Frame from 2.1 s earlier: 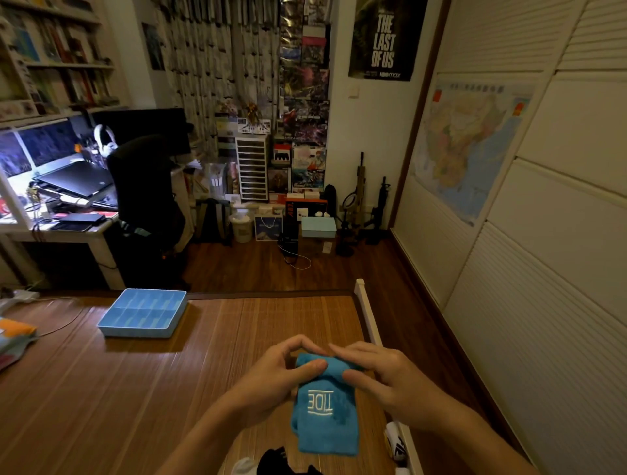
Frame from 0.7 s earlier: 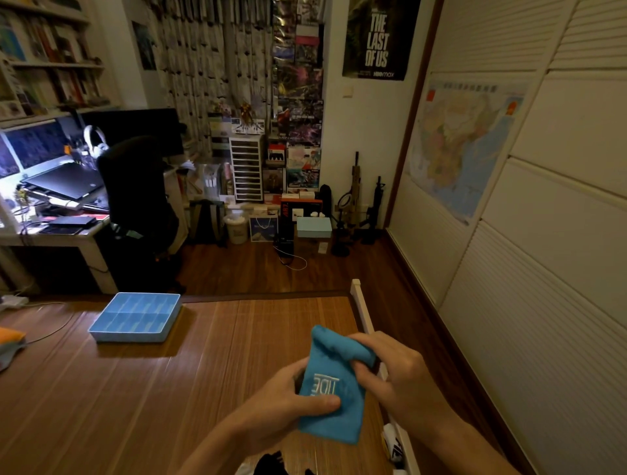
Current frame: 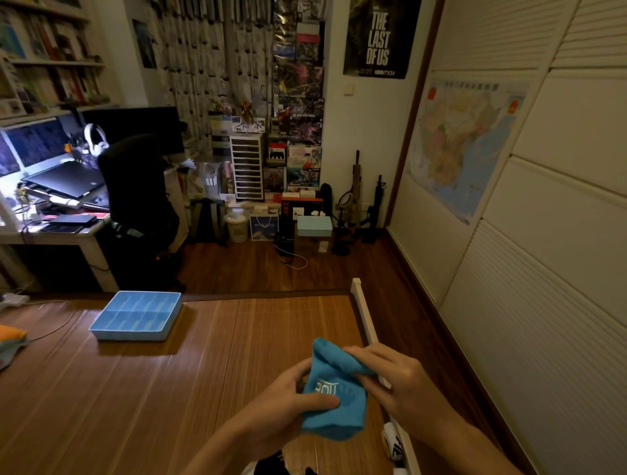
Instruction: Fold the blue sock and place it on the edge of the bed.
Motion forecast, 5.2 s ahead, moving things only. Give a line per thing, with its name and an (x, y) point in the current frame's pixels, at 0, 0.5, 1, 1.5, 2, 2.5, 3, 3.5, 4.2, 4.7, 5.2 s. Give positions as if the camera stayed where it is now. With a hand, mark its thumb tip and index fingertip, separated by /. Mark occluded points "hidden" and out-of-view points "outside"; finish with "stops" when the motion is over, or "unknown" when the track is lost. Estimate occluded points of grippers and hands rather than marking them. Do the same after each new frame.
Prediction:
blue sock with white lettering: (336, 390) (330, 397) (328, 400) (330, 402) (330, 389) (334, 385) (334, 397) (345, 385) (342, 400) (335, 403) (332, 412)
left hand: (339, 399)/(338, 361) (330, 357)/(337, 364) (335, 358)/(342, 349) (324, 345)/(343, 343) (313, 350)/(327, 330) (322, 333)/(342, 339) (330, 379)/(336, 337) (345, 401)/(358, 356) (341, 397)/(347, 378) (336, 406)/(340, 381) (332, 422)/(335, 402)
right hand: (356, 374)/(341, 340) (351, 392)/(337, 352) (335, 380)/(333, 334) (338, 374)/(321, 337) (344, 370)/(333, 343) (348, 373)/(334, 337) (338, 406)/(337, 370) (336, 408)/(330, 375) (336, 410)/(334, 375) (329, 412)/(326, 382) (324, 414)/(325, 389)

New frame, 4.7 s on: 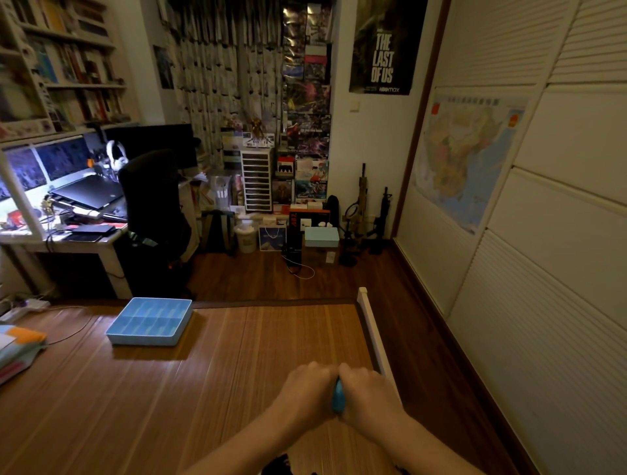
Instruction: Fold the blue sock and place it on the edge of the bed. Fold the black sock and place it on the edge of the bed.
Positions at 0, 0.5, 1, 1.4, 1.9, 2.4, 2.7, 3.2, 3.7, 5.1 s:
blue sock with white lettering: (338, 396) (335, 405) (338, 462) outside outside (393, 419) (376, 453) (385, 466) stops
left hand: (338, 399)/(343, 376) (335, 414)/(338, 396) (336, 421)/(328, 427) outside outside outside outside (338, 435)/(340, 429) (343, 444)/(347, 436) outside
right hand: (332, 404)/(329, 376) (327, 406)/(328, 383) (334, 451)/(332, 424) outside outside (389, 425)/(402, 427) (370, 460)/(384, 459) (377, 473)/(393, 473) (375, 469)/(401, 467) outside

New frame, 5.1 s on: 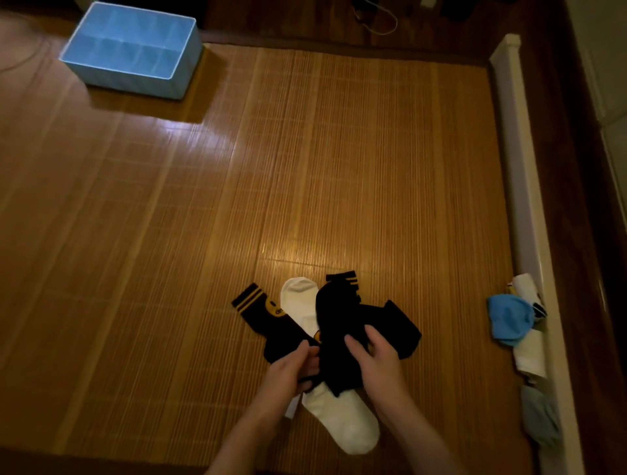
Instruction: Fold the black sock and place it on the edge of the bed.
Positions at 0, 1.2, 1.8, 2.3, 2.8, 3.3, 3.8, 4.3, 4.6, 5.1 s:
plain black pair of socks: (341, 357) (295, 372) (379, 405) hidden hidden hidden outside (388, 319) (366, 307) (477, 276)
black sock with yellow stripes: (343, 304) (360, 332) (376, 294) (506, 129) outside outside (526, 300) (386, 292) (371, 282) hidden
left hand: (306, 343)/(323, 348) (278, 355)/(268, 328) (331, 335)/(373, 334) unknown
right hand: (347, 336)/(343, 324) (372, 373)/(380, 367) (412, 312)/(399, 277) outside unknown

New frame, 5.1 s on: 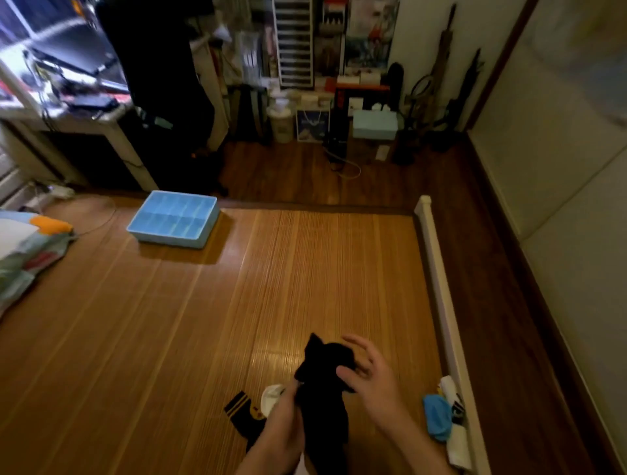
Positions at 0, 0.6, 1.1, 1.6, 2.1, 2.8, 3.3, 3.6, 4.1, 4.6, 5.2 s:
plain black pair of socks: (324, 392) (385, 341) (396, 386) (414, 381) (428, 374) (408, 393) (416, 377) (454, 454) (431, 463) (375, 383) (363, 339)
left hand: (309, 383)/(327, 391) (360, 308)/(381, 317) (318, 293)/(338, 285) (352, 361)/(319, 300) (374, 358)/(398, 330) (378, 371)/(369, 324) (335, 361)/(288, 341) (417, 420)/(427, 331) (402, 410)/(410, 391) (338, 348)/(349, 342) (330, 303)/(367, 295)
right hand: (338, 373)/(339, 345) (375, 375)/(387, 396) (423, 383)/(448, 434) (552, 363)/(512, 356) (417, 462)/(452, 341) (400, 395)/(421, 347) (439, 342)/(452, 307) (429, 344)/(448, 313) (453, 356)/(436, 352) (453, 373)/(474, 403) (387, 399)/(376, 377)

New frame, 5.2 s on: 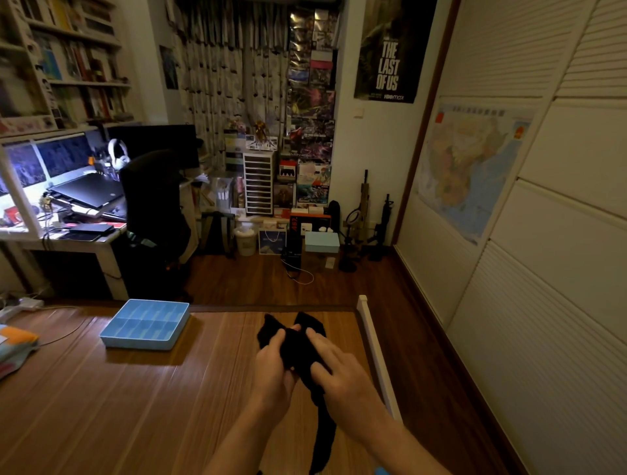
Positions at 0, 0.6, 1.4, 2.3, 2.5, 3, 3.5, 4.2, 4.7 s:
plain black pair of socks: (301, 353) (321, 383) (335, 337) (327, 358) (328, 360) (329, 359) (320, 348) (358, 333) (333, 336)
left hand: (284, 335)/(302, 331) (317, 333)/(333, 346) (286, 302)/(286, 278) (311, 300)/(332, 296) (310, 303)/(330, 300) (316, 307)/(329, 291) (313, 300)/(322, 283) (314, 377)/(320, 375) (268, 335)/(277, 323)
right hand: (314, 385)/(307, 370) (322, 325)/(303, 306) (331, 289)/(322, 282) (323, 298)/(327, 290) (322, 299)/(328, 291) (322, 293)/(334, 273) (337, 283)/(332, 278) (420, 235)/(418, 241) (420, 317)/(409, 324)

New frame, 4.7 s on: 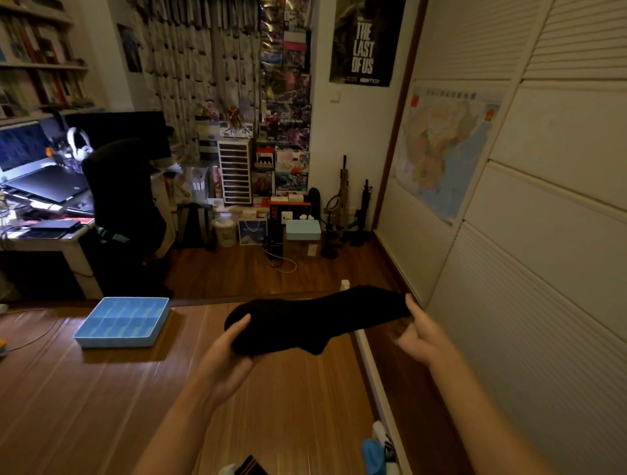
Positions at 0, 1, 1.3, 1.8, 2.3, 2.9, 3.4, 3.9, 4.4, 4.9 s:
plain black pair of socks: (315, 320) (304, 371) (300, 368) (288, 367) (278, 355) (283, 390) (299, 380) (301, 383) (302, 368) (298, 364)
left hand: (249, 323)/(259, 311) (304, 354)/(318, 354) (298, 351)/(314, 348) (282, 350)/(291, 347) (238, 371)/(244, 351) (243, 374)/(272, 365) (289, 350)/(299, 340) (295, 342)/(307, 337) (293, 332)/(305, 326) (302, 327)/(301, 315)
right hand: (398, 297)/(389, 303) (308, 362)/(312, 337) (299, 367)/(306, 335) (295, 390)/(290, 386) (321, 335)/(307, 329) (293, 327)/(286, 323) (307, 307)/(296, 300) (326, 317)/(307, 308) (322, 327)/(312, 314) (315, 328)/(309, 316)

